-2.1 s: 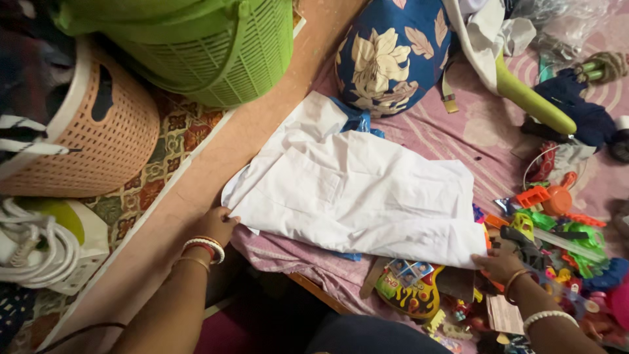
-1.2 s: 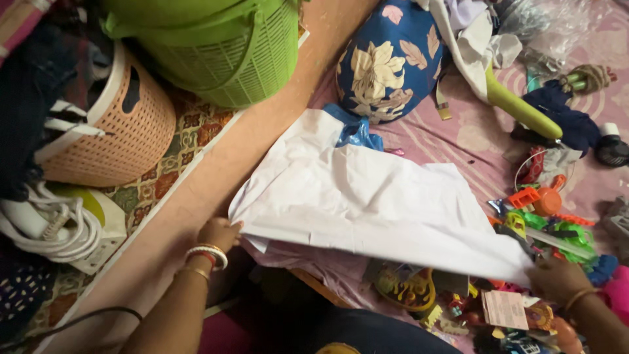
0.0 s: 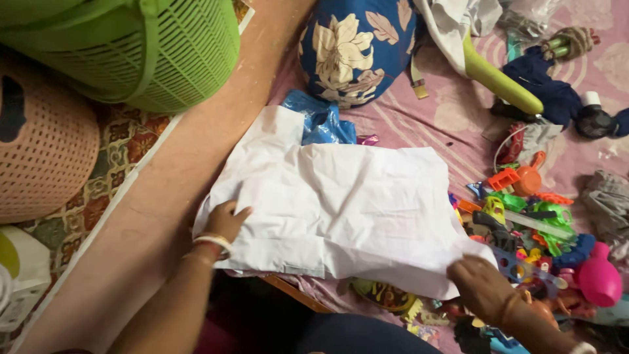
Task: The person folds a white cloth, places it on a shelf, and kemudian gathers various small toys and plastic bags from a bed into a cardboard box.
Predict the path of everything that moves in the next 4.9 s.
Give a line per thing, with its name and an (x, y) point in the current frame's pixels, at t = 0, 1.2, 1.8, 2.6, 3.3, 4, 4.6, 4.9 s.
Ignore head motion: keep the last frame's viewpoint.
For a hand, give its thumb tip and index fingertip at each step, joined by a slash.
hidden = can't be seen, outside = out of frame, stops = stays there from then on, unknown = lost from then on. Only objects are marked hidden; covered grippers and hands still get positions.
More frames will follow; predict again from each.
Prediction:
white shirt cloth: (339, 206) (329, 214) (333, 209) (338, 219) (350, 217) (353, 221) (347, 226) (349, 228)
left hand: (251, 210)/(241, 213) (201, 238)/(208, 235) (228, 258)/(219, 253) (249, 206)/(241, 201) (271, 229)/(259, 218) (305, 166)/(307, 167) (313, 176)/(321, 170) (294, 160)/(292, 160)
right hand: (458, 280)/(456, 271) (456, 257)/(460, 257) (465, 264)/(473, 271) (447, 252)/(456, 239) (437, 240)/(443, 230) (435, 182)/(431, 166) (421, 172)/(420, 168) (452, 171)/(447, 171)

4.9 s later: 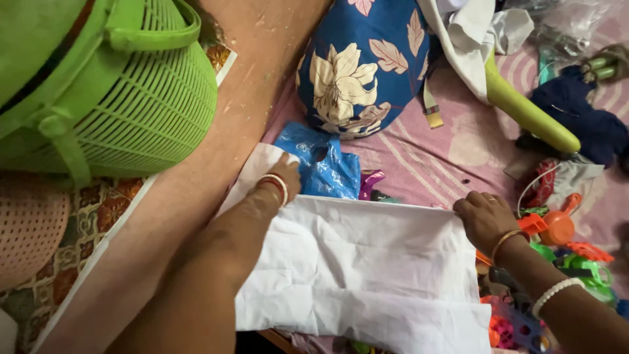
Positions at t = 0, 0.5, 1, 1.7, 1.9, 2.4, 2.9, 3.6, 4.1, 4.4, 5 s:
white shirt cloth: (349, 265) (333, 276) (337, 283) (335, 278) (332, 281) (331, 273) (320, 273) (313, 259) (307, 258) (316, 271) (288, 271)
left hand: (293, 187)/(291, 186) (231, 215)/(231, 216) (239, 334)/(229, 309) (226, 230)/(220, 213) (220, 231)/(213, 216) (200, 219)/(196, 207) (308, 272)/(308, 250) (402, 277)/(395, 264) (408, 273)/(396, 260) (426, 272)/(409, 255) (327, 262)/(332, 253)
right hand: (462, 212)/(456, 210) (477, 265)/(470, 253) (477, 315)/(470, 305) (464, 267)/(456, 238) (460, 260)/(459, 247) (479, 245)/(484, 244) (449, 254)/(449, 232) (448, 280)/(451, 305) (438, 271)/(435, 275) (436, 290)/(442, 283) (390, 282)/(399, 267)

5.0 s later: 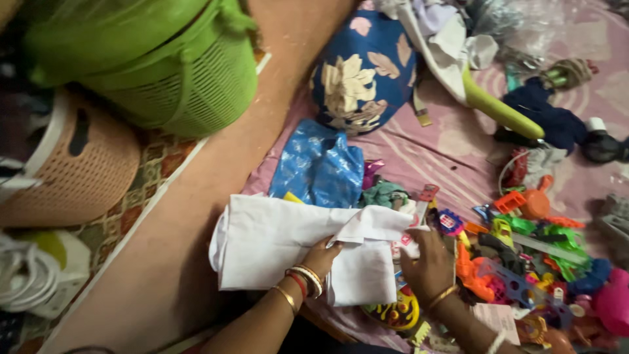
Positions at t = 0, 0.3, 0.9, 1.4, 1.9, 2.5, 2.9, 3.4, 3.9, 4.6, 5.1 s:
white shirt cloth: (307, 246) (303, 250) (296, 254) (302, 246) (295, 244) (301, 241) (305, 242) (310, 241) (310, 236) (286, 238) (293, 241)
left hand: (341, 244)/(346, 238) (342, 246)/(344, 239) (326, 235)/(336, 239) (260, 232)/(253, 223) (249, 238)/(238, 222) (266, 270)/(262, 239) (288, 261)/(283, 231) (307, 263)/(307, 222) (320, 263)/(316, 226) (269, 235)/(254, 232) (280, 246)/(251, 241)
right hand: (398, 246)/(406, 233) (375, 247)/(381, 228) (336, 238)/(340, 243) (391, 232)/(387, 229) (373, 232)/(370, 221) (360, 207)/(368, 207) (368, 244)/(375, 253) (366, 234)/(369, 249) (358, 232)/(359, 230) (287, 258)/(284, 231) (316, 258)/(310, 230)

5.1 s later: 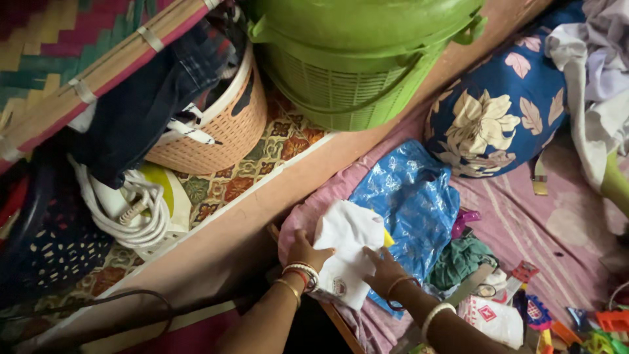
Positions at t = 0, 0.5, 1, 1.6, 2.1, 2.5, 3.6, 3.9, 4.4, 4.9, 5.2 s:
white shirt cloth: (347, 251) (342, 259) (317, 263) outside outside outside outside outside outside outside outside
left hand: (335, 252)/(304, 232) (324, 242)/(325, 245) (278, 260)/(289, 244) outside/(22, 312) outside outside outside outside outside outside outside
right hand: (364, 278)/(366, 246) (373, 253)/(370, 259) (369, 235)/(348, 234) (107, 330)/(121, 296) outside/(54, 272) outside/(56, 278) outside outside (33, 208)/outside (54, 199)/outside (6, 227)/outside

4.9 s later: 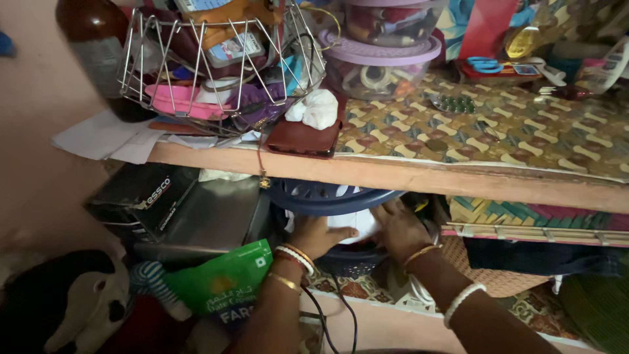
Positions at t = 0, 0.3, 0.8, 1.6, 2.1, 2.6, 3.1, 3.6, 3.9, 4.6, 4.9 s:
white shirt cloth: (344, 222) (353, 228) (350, 226) (351, 225) (352, 229) (357, 222) (354, 218) hidden hidden hidden hidden
left hand: (357, 235)/(337, 187) (346, 238)/(334, 202) (345, 241)/(319, 194) (363, 219)/(319, 188) (333, 203)/(321, 190) (387, 236)/(343, 203) (457, 312)/(418, 251) outside outside outside outside
right hand: (377, 235)/(370, 196) (379, 240)/(376, 209) (379, 230)/(387, 208) (365, 241)/(377, 195) (363, 248)/(374, 203) (419, 319)/(435, 262) outside outside outside outside outside

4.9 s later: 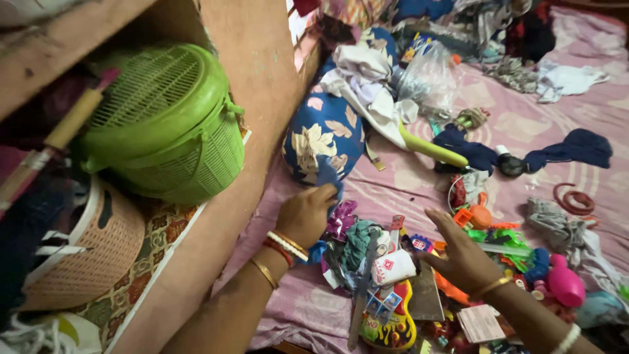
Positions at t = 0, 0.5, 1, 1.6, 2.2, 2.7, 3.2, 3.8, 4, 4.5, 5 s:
blue plastic bag: (326, 187) (363, 228) (399, 240) (437, 249) (428, 225) (390, 188) (387, 207) (423, 215) (426, 208) (393, 246) (416, 257)
left hand: (331, 198)/(330, 197) (416, 194)/(423, 177) (322, 214)/(320, 196) (314, 212)/(315, 201) (326, 179)/(327, 171) (393, 192)/(400, 177) (317, 219)/(305, 165) (314, 201)/(313, 190) (300, 195)/(300, 190) (316, 192)/(311, 184) (377, 219)/(359, 172)
right hand: (421, 258)/(429, 210) (402, 206)/(401, 171) (444, 193)/(439, 176) (496, 180)/(483, 174) (520, 181)/(511, 176) (418, 189)/(419, 165) (446, 168)/(456, 172) (585, 142)/(577, 145) (607, 135)/(598, 142) (534, 141)/(531, 148) (439, 220)/(441, 215)

